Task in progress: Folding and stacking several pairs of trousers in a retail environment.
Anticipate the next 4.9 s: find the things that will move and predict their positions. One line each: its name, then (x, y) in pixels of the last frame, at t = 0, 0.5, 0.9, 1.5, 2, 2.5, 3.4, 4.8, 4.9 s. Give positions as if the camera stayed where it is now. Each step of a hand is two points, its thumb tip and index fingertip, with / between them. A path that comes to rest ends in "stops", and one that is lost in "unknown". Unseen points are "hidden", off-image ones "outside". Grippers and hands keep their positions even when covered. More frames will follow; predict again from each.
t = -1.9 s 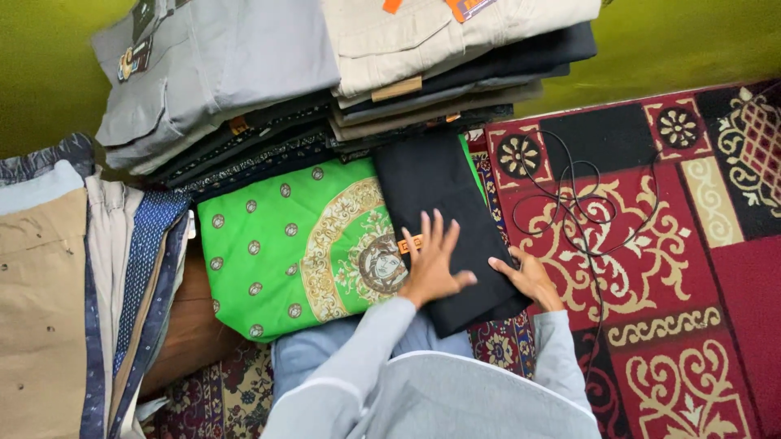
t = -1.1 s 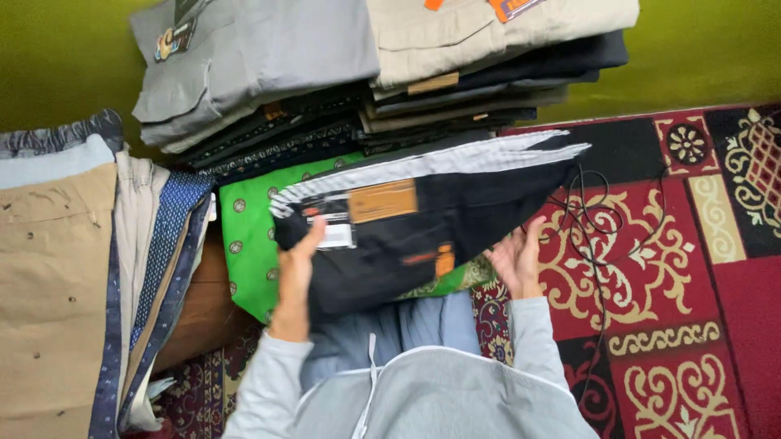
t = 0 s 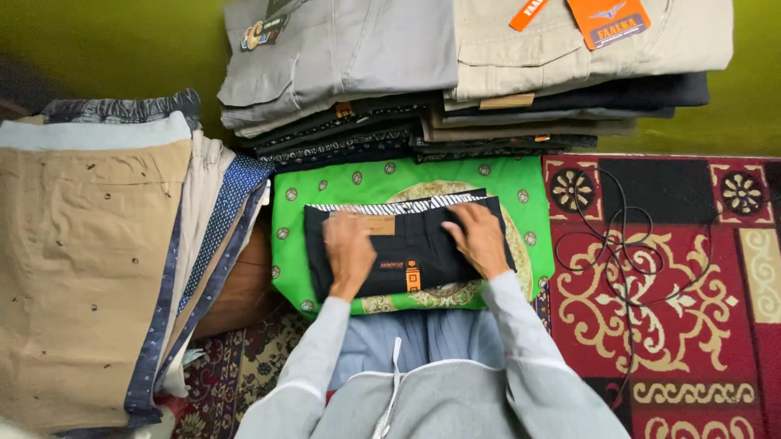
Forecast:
left hand: (368, 230)/(362, 216) (398, 220)/(394, 209) (394, 206)/(393, 201) (392, 195)/(392, 197) (393, 195)/(392, 194) (423, 235)/(418, 207) (426, 240)/(416, 208) (334, 270)/(322, 265) (332, 269)/(322, 261)
right hand: (445, 224)/(448, 207) (432, 209)/(438, 203) (432, 204)/(439, 196) (431, 200)/(438, 193) (431, 192)/(436, 188) (430, 194)/(437, 187) (495, 223)/(509, 229) (422, 231)/(423, 203) (423, 231)/(424, 203)

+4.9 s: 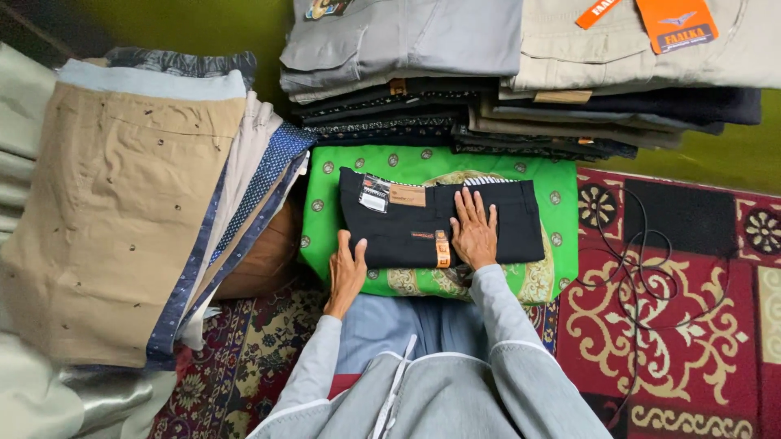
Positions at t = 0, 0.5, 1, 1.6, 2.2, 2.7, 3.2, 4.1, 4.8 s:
left hand: (361, 244)/(352, 236) (358, 243)/(342, 234) (456, 230)/(454, 207) (465, 243)/(454, 203) (464, 245)/(455, 204) (465, 244)/(454, 204) (465, 243)/(456, 204) stops
right hand: (453, 221)/(456, 194) (454, 221)/(456, 193) (457, 221)/(455, 194) (465, 194)/(471, 182) (463, 194)/(471, 185) (465, 198)/(470, 186) (464, 195)/(469, 188) (468, 196)/(472, 186) (469, 186)/(473, 170)

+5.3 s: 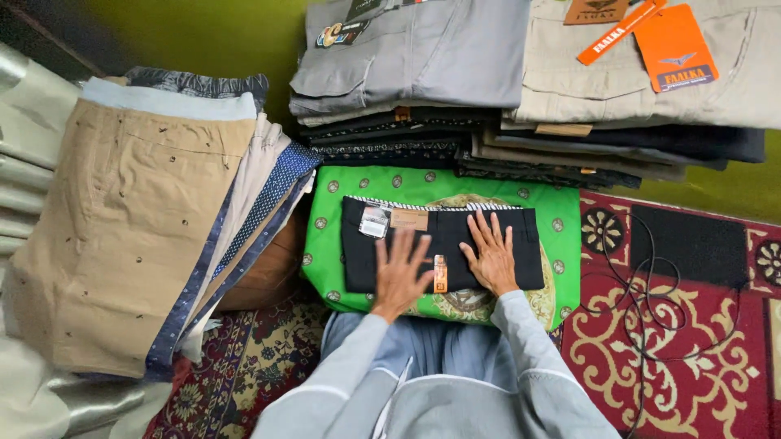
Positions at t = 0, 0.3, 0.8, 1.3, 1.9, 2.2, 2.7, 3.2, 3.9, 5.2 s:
black trousers with striped waistband lining: (442, 248) (442, 248) (442, 246) (439, 250) (444, 250) (440, 251) (699, 89) (668, 66) (578, 35) (578, 35)
left hand: (435, 272)/(427, 237) (397, 264)/(374, 236) (369, 269)/(352, 261) (366, 274)/(344, 265) (371, 272)/(368, 268) (367, 265)/(368, 261) (510, 119)/(508, 92) (512, 94)/(500, 61) (638, 65)/(643, 25) (672, 82)/(669, 38)
right hand: (461, 245)/(469, 216) (461, 245)/(467, 217) (522, 252)/(553, 241) (523, 255)/(544, 256) (521, 255)/(522, 253) (522, 259)/(520, 247) outside outside (696, 48)/(716, 22) (692, 27)/outside

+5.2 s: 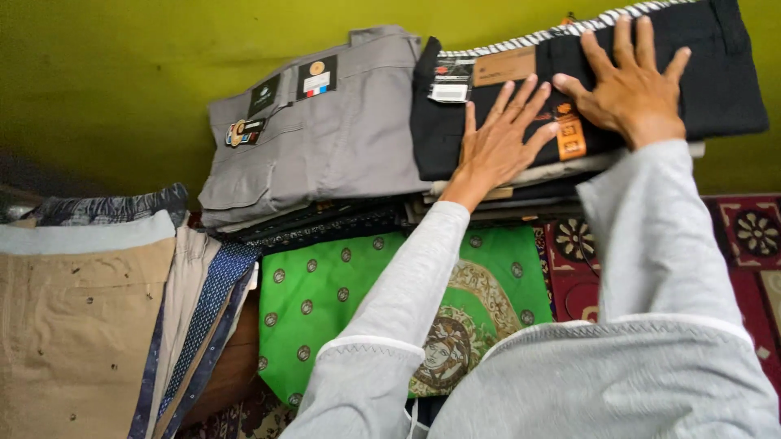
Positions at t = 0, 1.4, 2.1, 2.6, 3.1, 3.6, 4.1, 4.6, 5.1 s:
tan shorts with light blue waistband: (76, 335) (76, 335) (76, 335) (25, 420) outside outside (323, 391) (396, 326) (395, 335)
left hand: (557, 131)/(545, 86) (452, 162)/(439, 122) (165, 346)/(127, 336) (167, 344)/(122, 341) (155, 345)/(142, 335) outside (127, 381)/(122, 363) (273, 392)/(297, 374) (405, 346)/(400, 317)
right hand: (560, 78)/(590, 31) (563, 77)/(590, 32) (188, 276)/(187, 255) (147, 214)/(164, 206) (41, 274)/(59, 272) (22, 310)/(46, 314) (597, 245)/(590, 239) (553, 369)/(558, 348) (422, 327)/(428, 299)

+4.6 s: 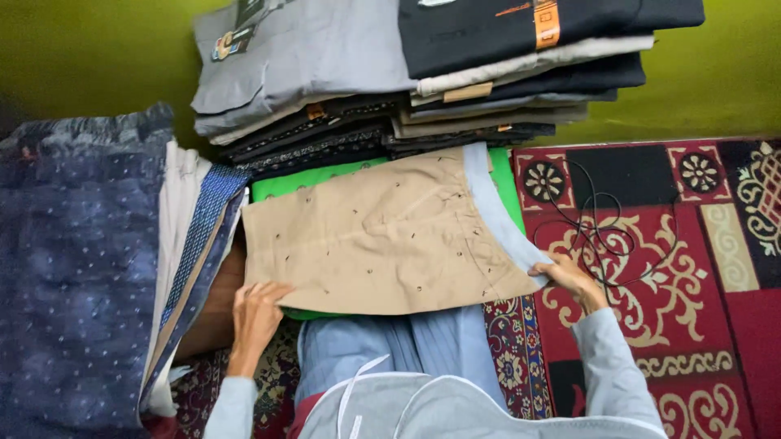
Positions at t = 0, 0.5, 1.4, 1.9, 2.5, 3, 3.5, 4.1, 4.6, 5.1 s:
tan shorts with light blue waistband: (388, 238) (387, 246) (387, 246) (380, 249) (394, 241) (400, 259) (394, 239) stops
left hand: (269, 307)/(292, 290) (397, 255)/(392, 229) (264, 220)/(265, 216) (251, 219)/(252, 217) (403, 181)/(408, 178) (295, 265)/(277, 247) (347, 247)/(333, 221) (407, 193)/(419, 181) (339, 223)/(324, 198) (383, 208)/(394, 191)
right hand: (531, 272)/(534, 259) (412, 239)/(417, 215) (421, 236)/(431, 208) (422, 234)/(432, 207) (411, 224)/(428, 176) (543, 290)/(566, 248) (414, 218)/(427, 195) stops

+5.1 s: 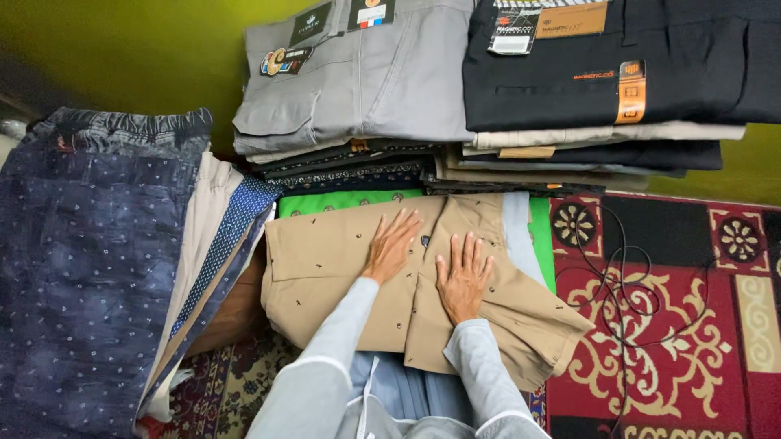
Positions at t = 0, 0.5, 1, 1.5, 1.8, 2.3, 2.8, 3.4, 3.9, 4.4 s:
tan shorts with light blue waistband: (417, 278) (417, 278) (417, 278) (417, 278) (417, 278) (417, 278) (424, 293) (432, 307) (413, 288) (402, 273)
left hand: (410, 238)/(423, 222) (436, 220)/(447, 206) (318, 248)/(295, 227) (354, 299)/(336, 272) (338, 296)/(320, 276) (365, 310)/(348, 281) (417, 316)/(426, 292) (335, 312)/(336, 295) (252, 352)/(285, 329) (290, 324)/(275, 315)
right hand: (437, 259)/(453, 237) (437, 256)/(453, 234) (438, 256)/(455, 235) (441, 255)/(457, 232) (442, 254)/(458, 233) (443, 257)/(459, 236) (521, 309)/(541, 294) (555, 382)/(572, 340) (317, 371)/(315, 317) (492, 346)/(471, 318)

